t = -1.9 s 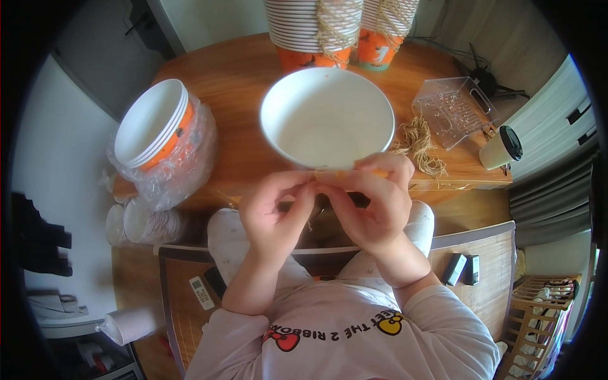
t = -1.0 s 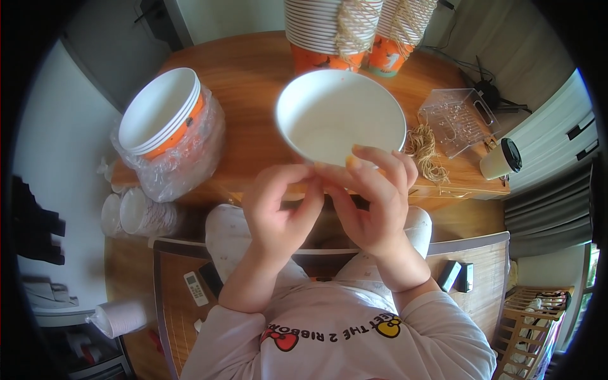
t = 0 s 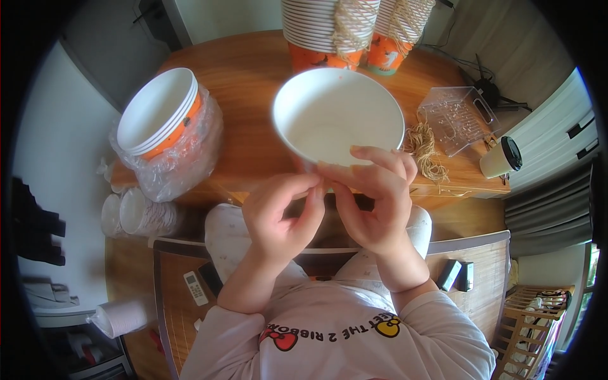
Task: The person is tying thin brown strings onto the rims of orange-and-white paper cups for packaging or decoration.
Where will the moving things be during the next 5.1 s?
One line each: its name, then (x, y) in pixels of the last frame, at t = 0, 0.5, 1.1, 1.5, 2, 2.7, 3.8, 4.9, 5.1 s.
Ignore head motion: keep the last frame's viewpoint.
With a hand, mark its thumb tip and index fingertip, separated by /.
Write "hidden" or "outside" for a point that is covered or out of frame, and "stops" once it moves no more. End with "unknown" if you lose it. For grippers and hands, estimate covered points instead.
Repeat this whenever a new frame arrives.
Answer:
orange-and-white paper cup: (338, 121) (337, 122) (334, 122) (332, 125) (334, 123) (335, 121) (372, 230) (334, 152) (334, 149)
thin brown string: hidden (337, 178) (346, 190) (340, 185) (336, 197) (340, 189) (387, 279) (368, 164) (375, 175)
left hand: (317, 186)/(314, 180) (323, 190)/(322, 185) (339, 189)/(344, 178) (335, 192)/(338, 184) (333, 186)/(334, 185) (342, 198)/(341, 192) (332, 259)/(330, 178) (368, 270)/(381, 228) (350, 254)/(370, 211)
right hand: (332, 180)/(344, 162) (344, 186)/(354, 173) (351, 194)/(376, 192) (341, 194)/(363, 188) (338, 206)/(365, 193) (340, 221)/(360, 208) (464, 264)/(477, 254) (373, 242)/(382, 229) (404, 247)/(397, 238)

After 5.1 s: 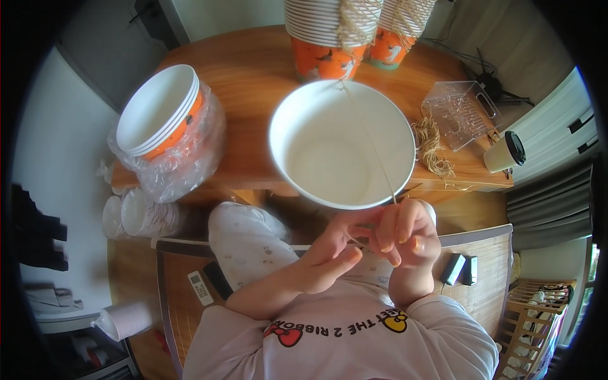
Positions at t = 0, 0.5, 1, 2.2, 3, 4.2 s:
thin brown string: (384, 171) (405, 164) (405, 161) (406, 160) (401, 151) (399, 147)
left hand: (360, 251)/(378, 207) (345, 225)/(346, 246) (367, 243)/(374, 223) (323, 208)/(318, 210) (332, 208)/(324, 201) (330, 209)/(318, 201)
right hand: (414, 243)/(406, 234) (408, 204)/(419, 198) (361, 242)/(377, 216) (360, 251)/(378, 227) (355, 213)/(340, 179) (351, 205)/(340, 156)

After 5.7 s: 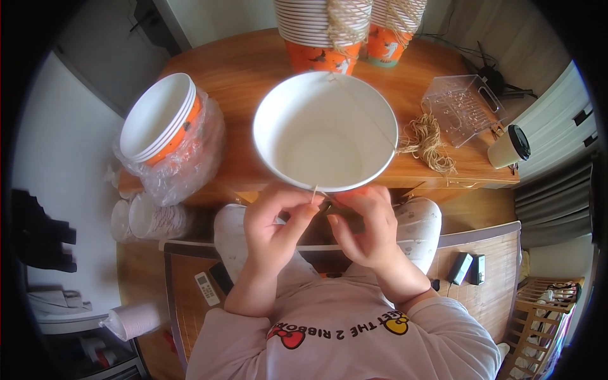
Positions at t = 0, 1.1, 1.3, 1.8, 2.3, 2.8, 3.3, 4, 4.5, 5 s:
orange-and-white paper cup: (325, 132) (327, 129) (326, 128) (330, 127) (337, 129) stops
thin brown string: (392, 147) (395, 143) (393, 139) (396, 135) (392, 140) (393, 143) (395, 144) (397, 145) stops
left hand: (311, 206)/(311, 200) (321, 206)/(315, 197) (325, 212)/(324, 196) (318, 203)/(318, 192) (313, 199)/(309, 194) (315, 200)/(310, 193) (316, 205)/(308, 195) (318, 205)/(313, 197) (319, 204)/(315, 197) (325, 207)/(327, 199)
right hand: (333, 215)/(341, 196) (338, 215)/(355, 205) (337, 218)/(351, 209) (325, 210)/(347, 203) (323, 202)/(338, 191) (323, 206)/(338, 191) (330, 200)/(345, 189) (332, 201)/(345, 189) (336, 204)/(347, 195) (352, 205)/(375, 196)

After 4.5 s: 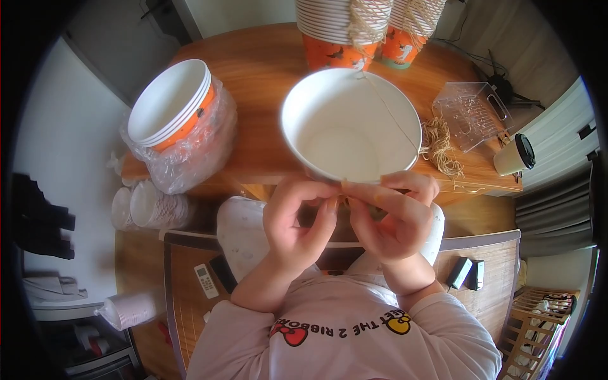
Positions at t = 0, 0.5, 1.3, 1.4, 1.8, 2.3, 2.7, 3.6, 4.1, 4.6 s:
orange-and-white paper cup: (351, 126) (349, 128) (347, 124) (348, 122) (348, 121) (349, 120) (349, 123) (360, 124) (354, 132) (328, 117)
thin brown string: (413, 144) (415, 147) (414, 142) (414, 142) (414, 142) (405, 151) (391, 161) (386, 167) (348, 194) (333, 171)
left hand: (332, 199)/(329, 192) (338, 203)/(340, 194) (342, 196)/(345, 188) (344, 194)/(345, 188) (346, 196)/(344, 187) (343, 192)/(345, 188) (339, 194)/(342, 192) (325, 185)/(328, 184) (315, 187)/(310, 188) (287, 163)/(292, 145)
right hand: (350, 200)/(364, 191) (365, 202)/(390, 194) (358, 197)/(373, 186) (357, 198)/(373, 187) (359, 194)/(372, 184) (357, 205)/(370, 197) (360, 209)/(380, 204) (372, 211)/(378, 202) (426, 94)/(389, 93) (378, 125)/(375, 121)

